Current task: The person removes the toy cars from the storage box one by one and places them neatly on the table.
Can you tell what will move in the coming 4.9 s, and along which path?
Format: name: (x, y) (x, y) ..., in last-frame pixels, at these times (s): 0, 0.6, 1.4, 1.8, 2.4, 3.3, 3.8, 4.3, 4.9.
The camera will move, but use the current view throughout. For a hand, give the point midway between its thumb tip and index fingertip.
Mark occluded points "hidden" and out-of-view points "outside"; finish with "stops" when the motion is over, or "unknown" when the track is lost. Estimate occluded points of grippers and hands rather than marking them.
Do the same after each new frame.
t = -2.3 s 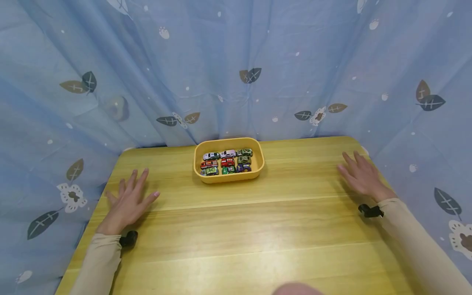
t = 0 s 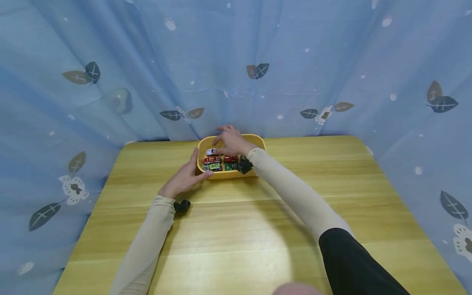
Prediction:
white and black toy police car: (212, 152) (212, 151) (212, 151) (212, 149) (220, 135) (266, 128) (280, 136) (281, 145) (279, 149)
right hand: (211, 149) (213, 150) (213, 152) (212, 149) (221, 135) (267, 128) (280, 137) (282, 146) (280, 148)

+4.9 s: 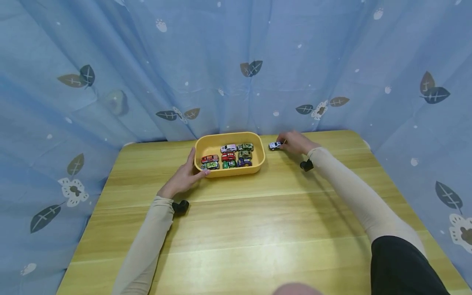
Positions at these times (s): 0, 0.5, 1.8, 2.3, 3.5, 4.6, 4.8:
right hand: (277, 145) (276, 146) (247, 129) (217, 146) (208, 158) stops

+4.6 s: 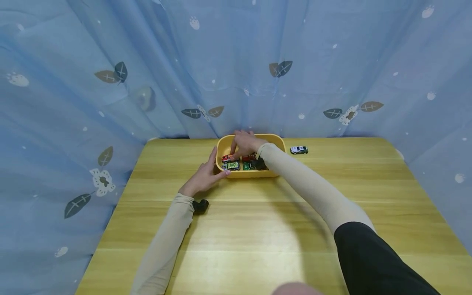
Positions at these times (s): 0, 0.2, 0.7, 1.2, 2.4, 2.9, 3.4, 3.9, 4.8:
long red toy race car: (229, 157) (230, 155) (231, 143) (248, 133) (301, 144) (303, 155) stops
right hand: (229, 158) (228, 156) (229, 143) (248, 134) (300, 144) (303, 153) (300, 156) (301, 157) (302, 133)

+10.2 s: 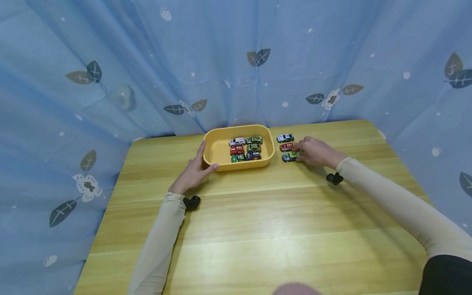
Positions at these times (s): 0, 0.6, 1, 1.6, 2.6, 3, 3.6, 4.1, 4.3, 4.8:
white and pink toy car: (237, 141) (237, 141) (237, 141) (237, 141) (235, 142) (235, 141) (237, 128) (265, 123) (278, 124) (299, 128)
right hand: (293, 156) (292, 156) (277, 133) (239, 137) (236, 142) (236, 142) (240, 128) (264, 121) (278, 121) (300, 126)

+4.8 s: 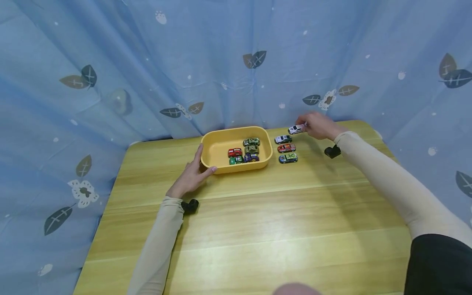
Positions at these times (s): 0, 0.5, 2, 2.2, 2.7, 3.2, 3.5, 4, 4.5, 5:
white and pink toy car: (296, 129) (306, 136) stops
short red toy truck: (235, 152) (235, 152) (235, 152) (235, 152) (235, 152) (235, 152) (234, 153) (234, 152) (233, 151) (231, 136)
right hand: (297, 127) (307, 133) (303, 121) (288, 118) (235, 139) (231, 147) (231, 150) (232, 152) (233, 152) (231, 137)

